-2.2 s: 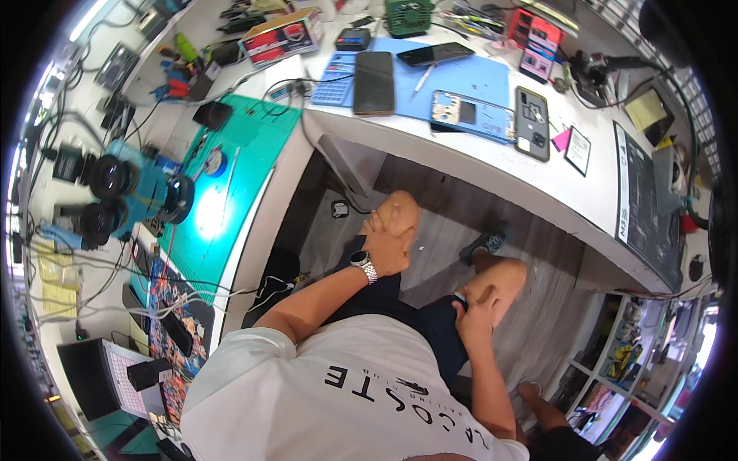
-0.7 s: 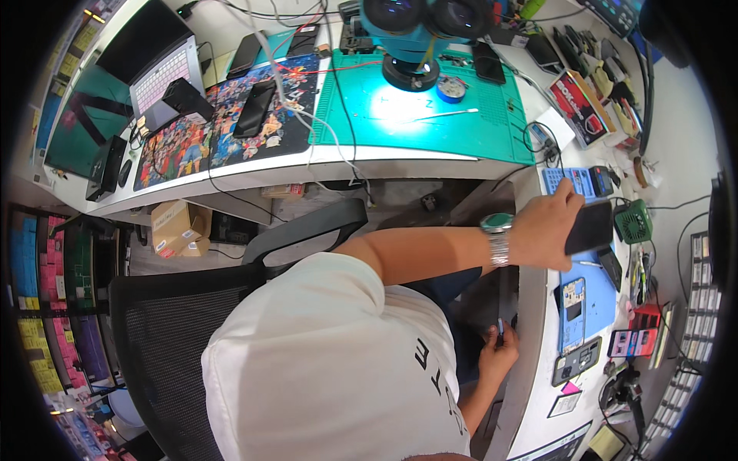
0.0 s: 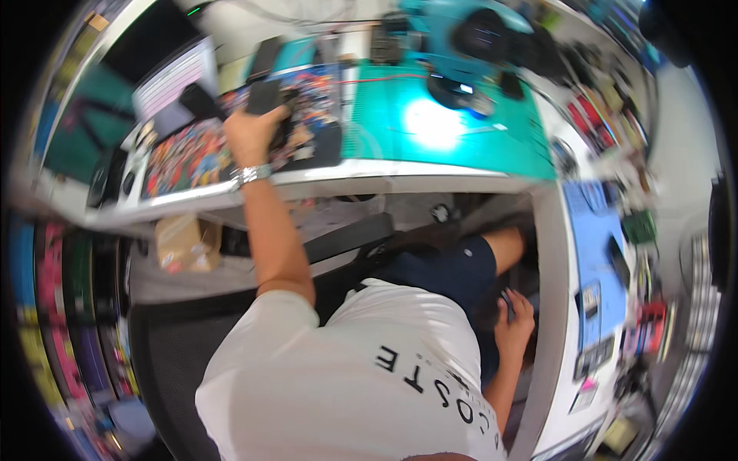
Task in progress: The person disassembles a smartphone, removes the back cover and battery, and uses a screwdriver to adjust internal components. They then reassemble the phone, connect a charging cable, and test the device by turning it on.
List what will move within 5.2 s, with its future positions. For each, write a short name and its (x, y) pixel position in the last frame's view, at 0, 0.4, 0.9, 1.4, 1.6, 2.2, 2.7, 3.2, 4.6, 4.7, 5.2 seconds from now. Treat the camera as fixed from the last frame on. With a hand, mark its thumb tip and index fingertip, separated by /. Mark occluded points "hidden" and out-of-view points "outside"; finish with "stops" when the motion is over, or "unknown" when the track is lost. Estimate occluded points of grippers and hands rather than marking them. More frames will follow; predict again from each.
black smartphone: (264, 101) (192, 110) hidden hidden hidden hidden hidden hidden hidden hidden hidden
opened smartphone with yellow-edged battery: (618, 263) (618, 263) (618, 263) (622, 262) (623, 266) (630, 250) (622, 219) (613, 211) (588, 227) (587, 228) (599, 237)
dark tweezers: (509, 305) (493, 305) (525, 335) (564, 382) (573, 382) (586, 402) (580, 409) (582, 402) (584, 364) (579, 359) (571, 356)
left hand: (282, 112)/(255, 113) (251, 101)/(205, 107) (596, 244)/(607, 228) (614, 262)/(620, 255) (619, 267)/(623, 258) (630, 246)/(627, 237) (630, 210)/(623, 208) (622, 201)/(613, 200) (595, 219)/(590, 203) (594, 220)/(592, 201) (599, 233)/(596, 221)
right hand: (503, 302)/(509, 291) (491, 310)/(501, 298) (523, 338)/(545, 315) (562, 369)/(582, 357) (571, 371)/(592, 360) (590, 388)/(600, 386) (584, 396)/(590, 394) (587, 390)/(591, 389) (580, 364)/(592, 352) (575, 360)/(587, 347) (569, 359)/(577, 348)

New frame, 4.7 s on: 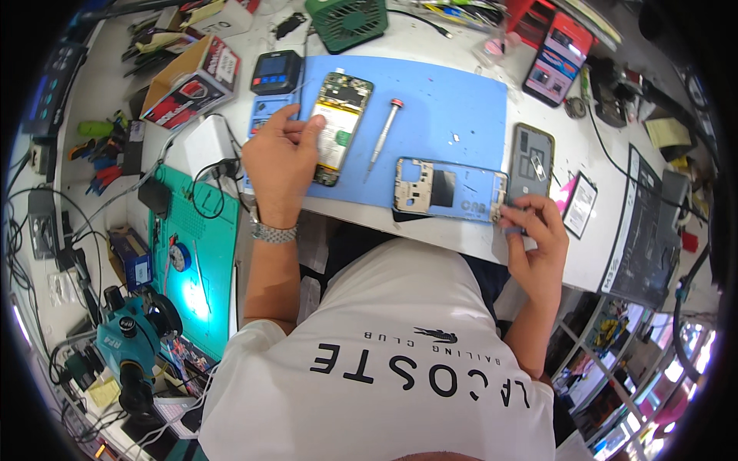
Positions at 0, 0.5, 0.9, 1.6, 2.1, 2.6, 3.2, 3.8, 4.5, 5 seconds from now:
blue phone midframe: (450, 190) (450, 190) (451, 187) (374, 120) (341, 108) (335, 104) (352, 119) (365, 124) (364, 122) (373, 123)
loose phone battery with white label: (580, 205) (580, 205) (580, 205) (580, 205) (580, 205) (580, 205) (580, 205) (580, 205) (593, 214) (611, 233)
dark tweezers: (515, 228) (502, 234) (523, 235) (560, 220) (488, 224) (469, 255) (542, 223) (545, 221) (612, 242) (612, 250)
left hand: (321, 118)/(297, 109) (330, 139)/(317, 128) (383, 169)/(366, 134) (318, 126)/(314, 103) (291, 121)/(287, 102) (290, 118)/(285, 99) (311, 122)/(307, 101) (339, 125)/(328, 101) (336, 124)/(330, 101) (344, 126)/(337, 101)
right hand: (513, 229)/(506, 210) (506, 232)/(497, 222) (515, 228)/(509, 216) (550, 201)/(550, 185) (479, 231)/(491, 205) (481, 250)/(478, 228) (537, 222)/(546, 211) (539, 221)/(548, 215) (586, 223)/(600, 230) (600, 237)/(610, 248)

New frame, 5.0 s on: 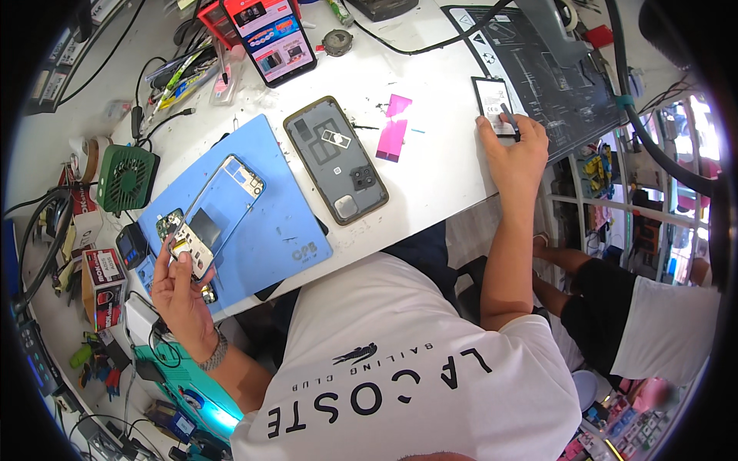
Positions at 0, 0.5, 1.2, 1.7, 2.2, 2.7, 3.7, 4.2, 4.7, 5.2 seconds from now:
blue phone midframe: (216, 216) (261, 211) (322, 223) (323, 228) (323, 228) (323, 230) (320, 219) (322, 220) (333, 222) (347, 229)
dark tweezers: (511, 122) (487, 126) (357, 199) (352, 222) (353, 212) (343, 219) (480, 138) (440, 134) (412, 190) (347, 232)
left hand: (181, 256)/(171, 236) (219, 243)/(208, 219) (288, 236)/(283, 203) (288, 243)/(285, 208) (294, 239)/(294, 210) (295, 240)/(295, 210) (273, 247)/(269, 211) (277, 245)/(273, 210) (294, 240)/(291, 210) (314, 242)/(313, 206)
right hand: (485, 122)/(508, 121) (481, 117)/(463, 108) (322, 208)/(332, 199) (320, 224)/(328, 214) (321, 224)/(327, 211) (316, 230)/(319, 220) (473, 125)/(463, 130) (431, 136)/(433, 131) (389, 167)/(387, 160) (333, 217)/(329, 211)

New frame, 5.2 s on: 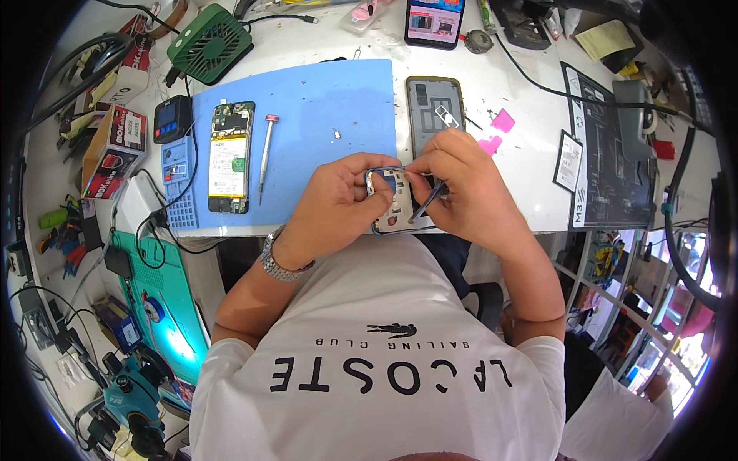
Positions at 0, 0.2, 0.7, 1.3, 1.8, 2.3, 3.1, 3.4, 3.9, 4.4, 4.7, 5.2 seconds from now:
dark tweezers: (428, 202) (429, 198) (430, 184) (433, 211) (428, 215) (422, 204) (416, 212) (427, 225) (434, 212) (425, 197) (425, 195) (431, 188)
left hand: (386, 198)/(396, 165) (389, 204)/(399, 170) (388, 209)/(400, 175) (386, 199)/(398, 170) (385, 207)/(400, 176) stops
right hand: (418, 183)/(423, 175) (418, 185)/(424, 178) (418, 187)/(422, 177) (438, 192)/(424, 176) (429, 192)/(423, 182) (430, 185)/(425, 175) (433, 194)/(411, 176) (439, 201)/(409, 184) (444, 195)/(420, 178) (434, 185)/(420, 175) (432, 189)/(426, 180) (433, 190)/(430, 180)

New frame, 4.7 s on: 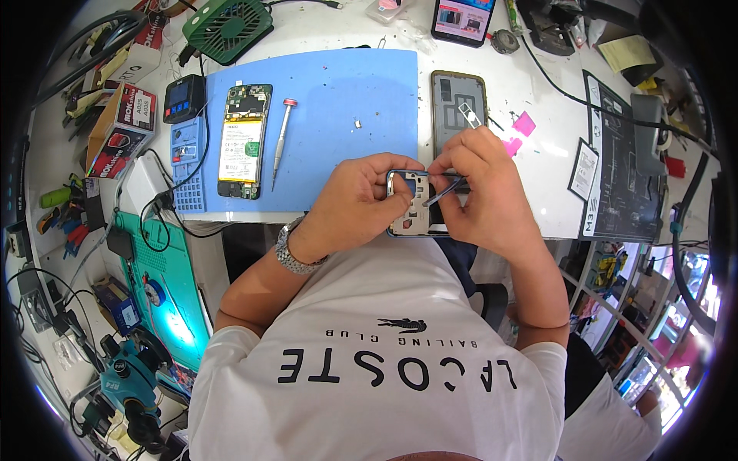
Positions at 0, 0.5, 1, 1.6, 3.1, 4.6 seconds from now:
dark tweezers: (444, 192) (450, 186) (454, 177) (455, 165) (461, 165) (458, 173)

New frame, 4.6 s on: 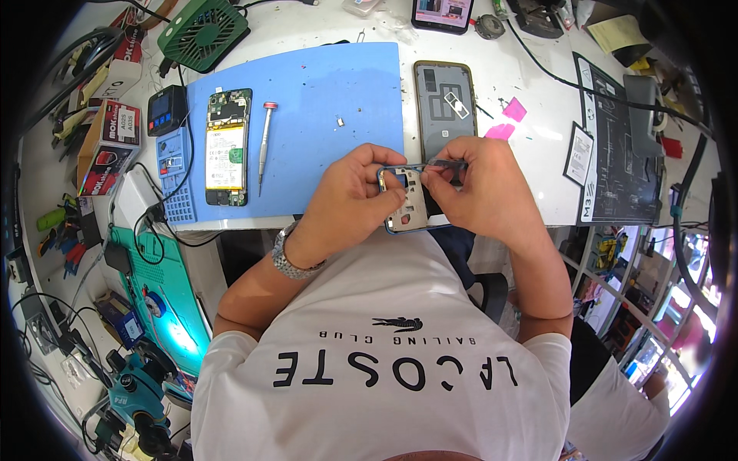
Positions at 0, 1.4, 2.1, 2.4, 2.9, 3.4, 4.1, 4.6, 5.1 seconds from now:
dark tweezers: (447, 165) (446, 161) (524, 123) (505, 152) (482, 167) (479, 162) (479, 159) (484, 165) (514, 165)
left hand: (401, 196)/(402, 166) (401, 205)/(407, 174) (399, 189)/(401, 169) (409, 173)/(406, 177) (405, 177)/(402, 175) stops
right hand: (435, 175)/(442, 177) (435, 179)/(446, 180) (503, 103)/(472, 120) (470, 145)/(465, 143) (443, 174)/(450, 164) (442, 174)/(449, 160) (440, 173)/(447, 162) (444, 175)/(452, 165) (472, 162)/(482, 153)

